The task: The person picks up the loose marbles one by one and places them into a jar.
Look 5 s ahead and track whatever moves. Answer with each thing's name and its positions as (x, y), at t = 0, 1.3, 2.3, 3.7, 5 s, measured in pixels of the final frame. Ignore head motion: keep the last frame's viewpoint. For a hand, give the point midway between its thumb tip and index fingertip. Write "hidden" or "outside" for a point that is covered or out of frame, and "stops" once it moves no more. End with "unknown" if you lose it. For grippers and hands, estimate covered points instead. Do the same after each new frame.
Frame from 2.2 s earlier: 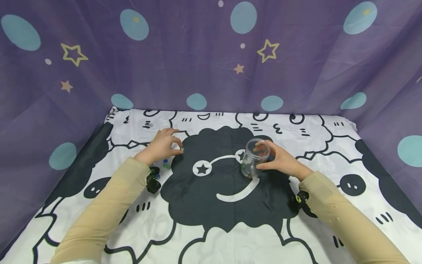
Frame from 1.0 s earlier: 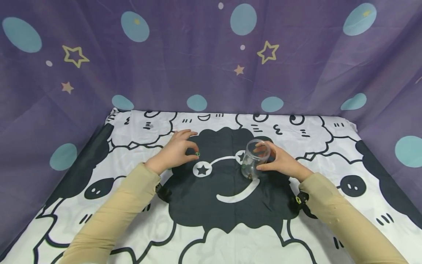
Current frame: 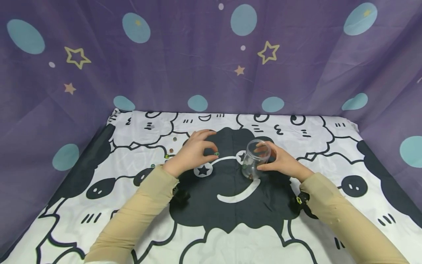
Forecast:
green glass marble: (216, 154) (250, 146) hidden hidden hidden
left hand: (212, 157) (245, 149) (244, 149) (228, 159) (205, 163)

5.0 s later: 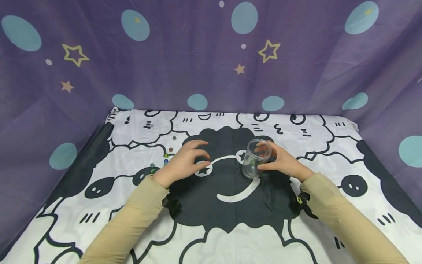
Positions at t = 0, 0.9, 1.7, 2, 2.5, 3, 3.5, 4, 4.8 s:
green glass marble: (169, 166) (169, 166) (169, 166) (169, 166) (170, 165) (171, 166) (171, 165) (173, 164) (179, 164)
left hand: (204, 163) (176, 162) (165, 167) (165, 169) (166, 169) (167, 169) (167, 168) (169, 167) (175, 167)

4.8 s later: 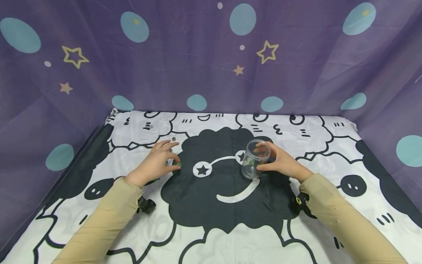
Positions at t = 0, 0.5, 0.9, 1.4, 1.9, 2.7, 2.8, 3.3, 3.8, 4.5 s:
green glass marble: (179, 164) (186, 165) (196, 163) (210, 160) (222, 157) (243, 146) (245, 145) (251, 146) hidden hidden
left hand: (174, 167) (182, 167) (193, 166) (205, 163) (218, 160) (239, 148) (241, 148) (247, 149) (244, 150) (239, 154)

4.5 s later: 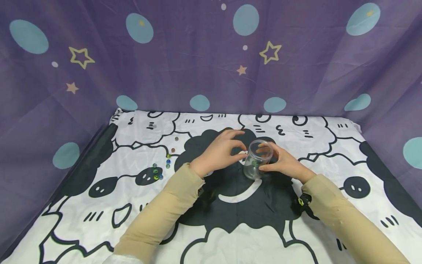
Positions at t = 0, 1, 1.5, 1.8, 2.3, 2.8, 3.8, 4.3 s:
left hand: (241, 154) (226, 165) (221, 168) (216, 169) (202, 166) (183, 164) (157, 175) (157, 179)

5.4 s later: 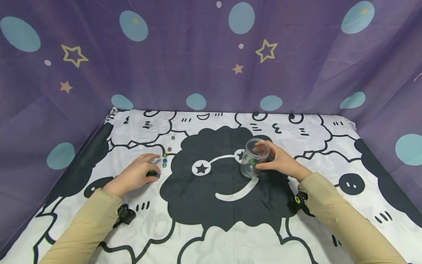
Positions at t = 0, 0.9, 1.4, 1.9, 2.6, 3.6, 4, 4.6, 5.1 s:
blue glass marble: (158, 175) (158, 175) (158, 174) (165, 174) (180, 173) (207, 167) (214, 164) (228, 158) (241, 148)
left hand: (154, 178) (154, 177) (155, 177) (161, 177) (176, 176) (203, 169) (211, 166) (224, 161) (237, 150)

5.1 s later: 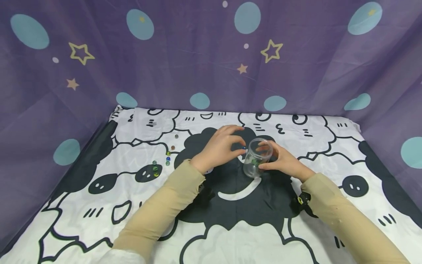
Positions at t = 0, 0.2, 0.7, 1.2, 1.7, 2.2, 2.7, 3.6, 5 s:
blue glass marble: (245, 147) (251, 143) (256, 144) hidden hidden hidden hidden hidden hidden
left hand: (241, 150) (248, 146) (252, 147) (250, 147) (246, 149) (238, 153) (231, 156) (200, 152) (172, 153)

